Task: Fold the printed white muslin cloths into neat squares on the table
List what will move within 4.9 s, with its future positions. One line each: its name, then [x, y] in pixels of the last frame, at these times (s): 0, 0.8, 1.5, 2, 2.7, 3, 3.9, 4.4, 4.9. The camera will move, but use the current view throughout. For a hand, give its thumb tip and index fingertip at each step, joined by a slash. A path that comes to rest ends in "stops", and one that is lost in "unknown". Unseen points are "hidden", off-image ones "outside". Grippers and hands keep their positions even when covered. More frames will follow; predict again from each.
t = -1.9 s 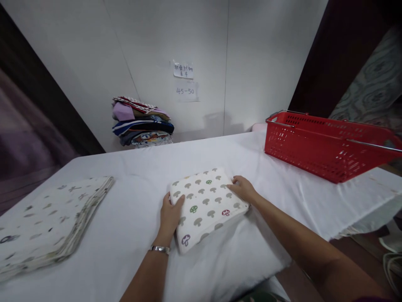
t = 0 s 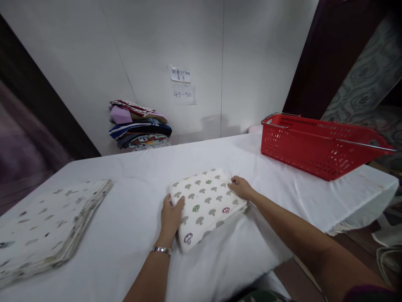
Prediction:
white mushroom-print muslin cloth: [207, 206] [205, 206] [204, 204] [205, 204] [206, 206] [205, 205] [207, 203] [195, 198] [190, 200]
left hand: [183, 197]/[173, 193] [183, 197]/[172, 193] [183, 198]/[171, 193] [183, 198]/[171, 193] [182, 182]/[170, 183] [179, 182]/[174, 185] [184, 202]/[173, 197] unknown
right hand: [229, 185]/[230, 184] [237, 194]/[239, 196] [211, 198]/[210, 183] [204, 187]/[206, 174] [205, 186]/[207, 174] [207, 183]/[210, 172] [228, 190]/[229, 177] [210, 180]/[209, 169] unknown

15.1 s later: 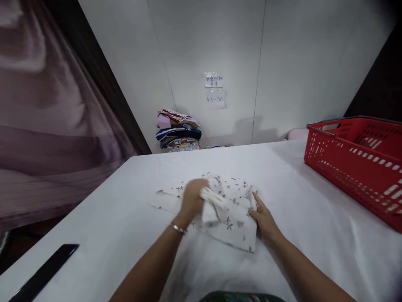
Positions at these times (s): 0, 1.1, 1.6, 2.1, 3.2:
white muslin cloth with small scattered prints: [220, 210] [202, 209] [200, 210] [209, 197] [216, 217]
left hand: [204, 190]/[208, 189] [156, 210]/[155, 214] [159, 196]/[161, 197] [163, 184]/[163, 185] [200, 244]/[200, 251]
right hand: [248, 209]/[253, 192] [238, 251]/[231, 247] [238, 225]/[240, 232] [255, 164]/[256, 164] [298, 230]/[296, 230]

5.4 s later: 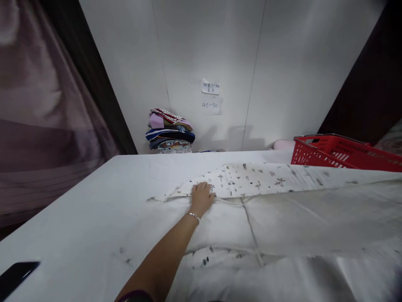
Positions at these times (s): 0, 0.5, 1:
white muslin cloth with small scattered prints: [251, 216] [251, 233] [249, 232]
left hand: [212, 193]/[211, 188] [211, 198]/[211, 191] [225, 180]/[226, 183]

